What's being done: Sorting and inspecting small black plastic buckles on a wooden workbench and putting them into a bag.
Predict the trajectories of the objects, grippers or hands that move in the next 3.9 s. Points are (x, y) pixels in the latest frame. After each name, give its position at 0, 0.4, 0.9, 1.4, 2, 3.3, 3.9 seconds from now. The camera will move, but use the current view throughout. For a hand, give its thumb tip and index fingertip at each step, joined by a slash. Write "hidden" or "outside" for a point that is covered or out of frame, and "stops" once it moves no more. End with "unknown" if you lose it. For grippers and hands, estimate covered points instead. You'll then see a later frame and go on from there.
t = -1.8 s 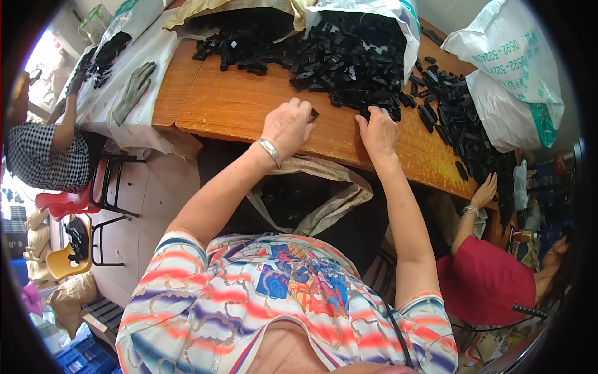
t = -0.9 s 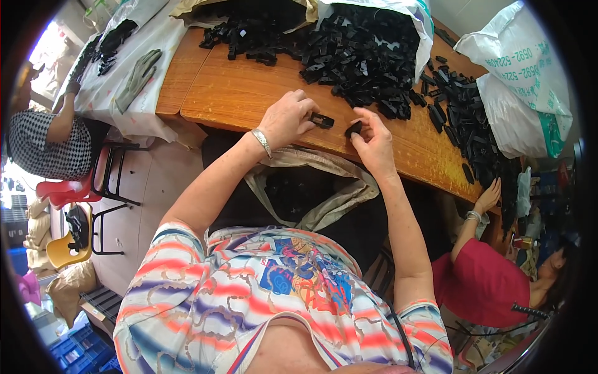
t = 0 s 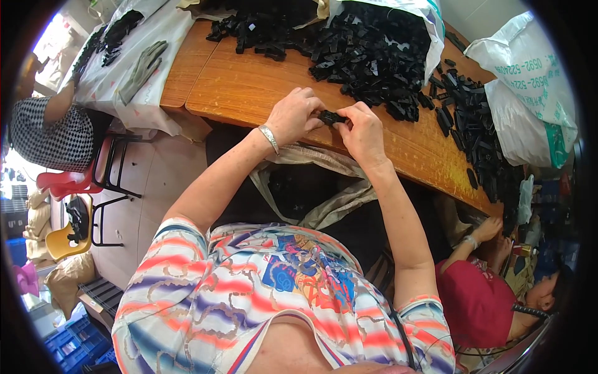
black plastic buckle housing: (326, 117) (327, 119) (311, 162) hidden hidden hidden hidden
black plastic buckle insert: (338, 119) (331, 119) (316, 163) hidden hidden hidden hidden
black plastic buckle housing: hidden hidden hidden hidden (285, 62) (319, 117) (311, 115)
black plastic buckle insert: hidden hidden hidden (366, 102) (363, 106) (344, 110) (317, 117)
left hand: (318, 120)/(320, 109) (319, 119)/(321, 109) (314, 92)/(312, 80) (332, 93)/(328, 84) (284, 70)/(286, 53) (311, 124)/(316, 107) (309, 122)/(310, 109)
right hand: (338, 123)/(339, 112) (336, 127)/(337, 121) (315, 172)/(321, 165) (362, 106)/(368, 100) (360, 110)/(368, 104) (344, 117)/(347, 109) (329, 125)/(327, 111)

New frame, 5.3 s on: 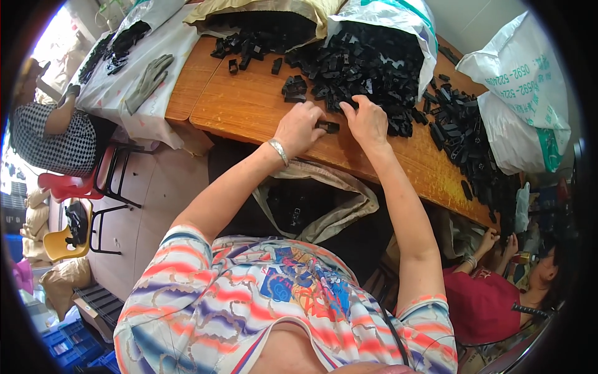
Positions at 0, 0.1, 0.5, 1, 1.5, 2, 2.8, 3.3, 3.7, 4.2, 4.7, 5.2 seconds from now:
black plastic buckle housing: (328, 126) (328, 133) (326, 132) (323, 132) (317, 161) hidden hidden hidden hidden hidden hidden hidden
black plastic buckle insert: (350, 104) (351, 102) (342, 120) (332, 133) (325, 163) hidden hidden hidden hidden hidden hidden hidden
black plastic buckle housing: hidden hidden hidden hidden hidden (297, 97) (303, 119) (295, 119) (293, 118) (300, 151) hidden hidden
black plastic buckle insert: hidden hidden hidden hidden hidden (334, 103) (329, 133) (308, 118) (297, 119) (304, 154) hidden hidden
black plastic buckle housing: hidden hidden hidden hidden hidden hidden hidden hidden hidden hidden (301, 80) (314, 117)
left hand: (322, 129)/(321, 118) (320, 138)/(321, 126) (318, 135)/(317, 123) (320, 135)/(316, 127) (317, 136)/(312, 131) (293, 95)/(297, 92) (304, 112)/(301, 111) (296, 127)/(292, 115) (292, 125)/(291, 110) (281, 104)/(294, 95) (301, 86)/(300, 72) (321, 125)/(311, 105)
right hand: (344, 104)/(354, 99) (342, 100)/(356, 99) (342, 128)/(345, 118) (335, 138)/(333, 127) (324, 169)/(326, 158) (331, 103)/(337, 98) (345, 120)/(346, 118) (311, 121)/(309, 112) (306, 126)/(302, 111) (311, 158)/(308, 147) (356, 132)/(355, 127) (362, 134)/(372, 132)

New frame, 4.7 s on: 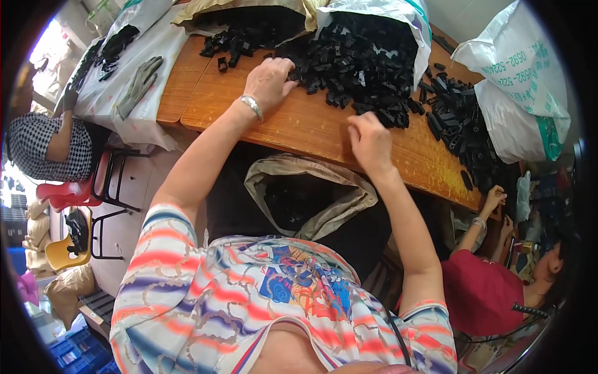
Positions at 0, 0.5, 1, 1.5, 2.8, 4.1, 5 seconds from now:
black plastic buckle housing: (292, 75) (307, 113) (315, 118) (311, 118) hidden hidden hidden
black plastic buckle insert: hidden (357, 124) (348, 130) (323, 117) hidden hidden hidden
black plastic buckle housing: hidden hidden hidden hidden (299, 87) (301, 117) (308, 134)
black plastic buckle insert: hidden hidden hidden hidden (354, 98) (313, 117) (312, 135)
left hand: (293, 81)/(291, 67) (315, 120)/(304, 101) (309, 124)/(315, 103) (307, 125)/(304, 115) (295, 92)/(297, 84) (301, 125)/(298, 113) (300, 133)/(299, 124)
right hand: (351, 126)/(350, 121) (357, 127)/(367, 125) (351, 134)/(353, 122) (326, 120)/(323, 110) (355, 101)/(351, 95) (317, 120)/(315, 111) (318, 139)/(315, 127)

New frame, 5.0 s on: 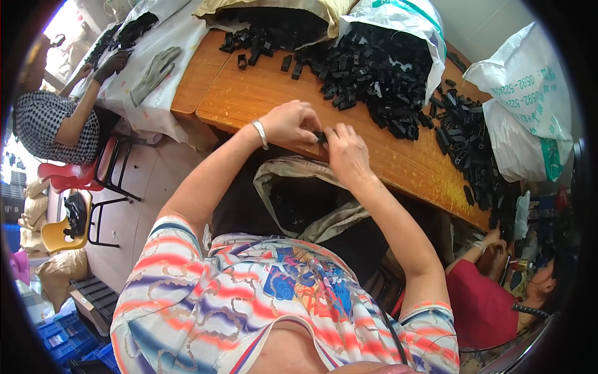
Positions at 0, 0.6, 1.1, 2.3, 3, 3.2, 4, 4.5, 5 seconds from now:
black plastic buckle insert: hidden (343, 101) (343, 106) (344, 128) (324, 124) (316, 125) hidden hidden hidden
black plastic buckle housing: hidden hidden hidden (296, 80) (296, 80) (296, 80) (296, 86) (308, 111) (307, 112)
black plastic buckle insert: hidden hidden hidden hidden hidden hidden hidden (342, 114) (325, 111)
left hand: (312, 136)/(312, 127) (319, 92)/(331, 87) (299, 86)/(306, 78) (312, 125)/(311, 113) (309, 131)/(308, 117) (308, 129)/(307, 117) (292, 87)/(296, 81) (308, 120)/(307, 103) (301, 117)/(299, 105)
right hand: (329, 143)/(327, 131) (346, 109)/(345, 99) (343, 115)/(348, 105) (345, 134)/(347, 122) (322, 130)/(323, 118) (320, 133)/(321, 119) (339, 115)/(339, 109) (342, 119)/(347, 108) (328, 115)/(332, 110)

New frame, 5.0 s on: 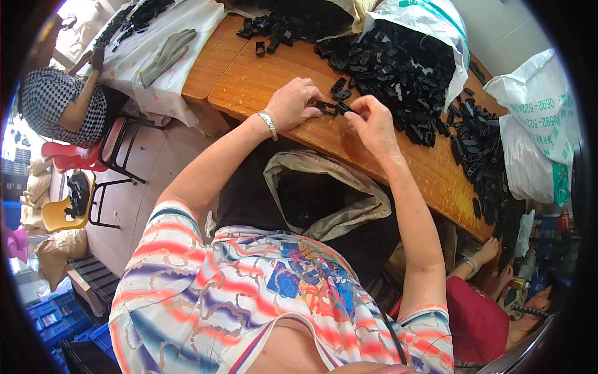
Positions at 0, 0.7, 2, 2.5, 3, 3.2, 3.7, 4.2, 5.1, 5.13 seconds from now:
black plastic buckle housing: hidden hidden (311, 76) (328, 108) (324, 108) (320, 106) (314, 102) hidden hidden hidden
black plastic buckle insert: hidden hidden (338, 93) (360, 113) (360, 114) (332, 108) (319, 104) hidden hidden hidden
black plastic buckle housing: (260, 49) (260, 49) (260, 49) (260, 49) (260, 49) (260, 49) (260, 49) (262, 53) (312, 94) (312, 94)
black plastic buckle insert: hidden hidden hidden (338, 93) (338, 93) (338, 93) (338, 93) (338, 93) (338, 93) (346, 113)
left hand: (319, 112)/(318, 100) (320, 115)/(318, 105) (306, 71)/(307, 70) (324, 104)/(323, 99) (316, 112)/(319, 99) (317, 114)/(318, 103) (313, 109)/(316, 100) (254, 55)/(264, 40) (305, 100)/(306, 87) (306, 100)/(306, 87)
right hand: (346, 112)/(352, 109) (335, 116)/(335, 107) (340, 100)/(339, 92) (362, 116)/(361, 108) (360, 119)/(363, 110) (334, 112)/(335, 101) (326, 115)/(323, 102) (329, 175)/(327, 167) (357, 110)/(355, 106) (358, 111)/(353, 104)

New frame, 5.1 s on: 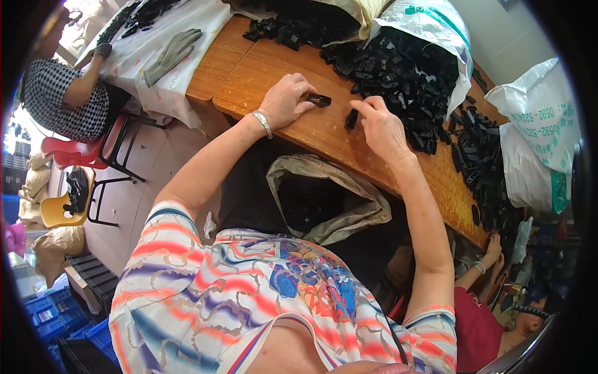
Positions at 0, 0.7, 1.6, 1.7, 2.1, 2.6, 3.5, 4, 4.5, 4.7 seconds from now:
black plastic buckle insert: (351, 119) (332, 108) hidden hidden hidden hidden hidden hidden hidden hidden
black plastic buckle housing: hidden hidden hidden hidden (333, 96) (333, 110) (319, 109) (325, 163) hidden hidden
black plastic buckle insert: hidden hidden hidden hidden hidden (373, 107) (324, 111) (331, 165) hidden hidden
black plastic buckle housing: hidden hidden hidden hidden hidden (320, 83) (320, 83) (320, 86) (341, 116) (340, 124)
left hand: (311, 105)/(312, 92) (321, 113)/(321, 102) (334, 71)/(344, 55) (332, 73)/(341, 59) (326, 96)/(329, 89) (326, 116)/(330, 104) (317, 115)/(315, 103) (317, 88)/(308, 77) (335, 109)/(334, 107) (336, 116)/(335, 109)
right hand: (363, 117)/(358, 110) (333, 110)/(334, 104) (330, 212)/(330, 199) (327, 212)/(326, 200) (375, 124)/(374, 119) (371, 111)/(377, 102) (329, 118)/(326, 107) (335, 172)/(334, 158) (376, 113)/(380, 103) (368, 107)/(378, 101)

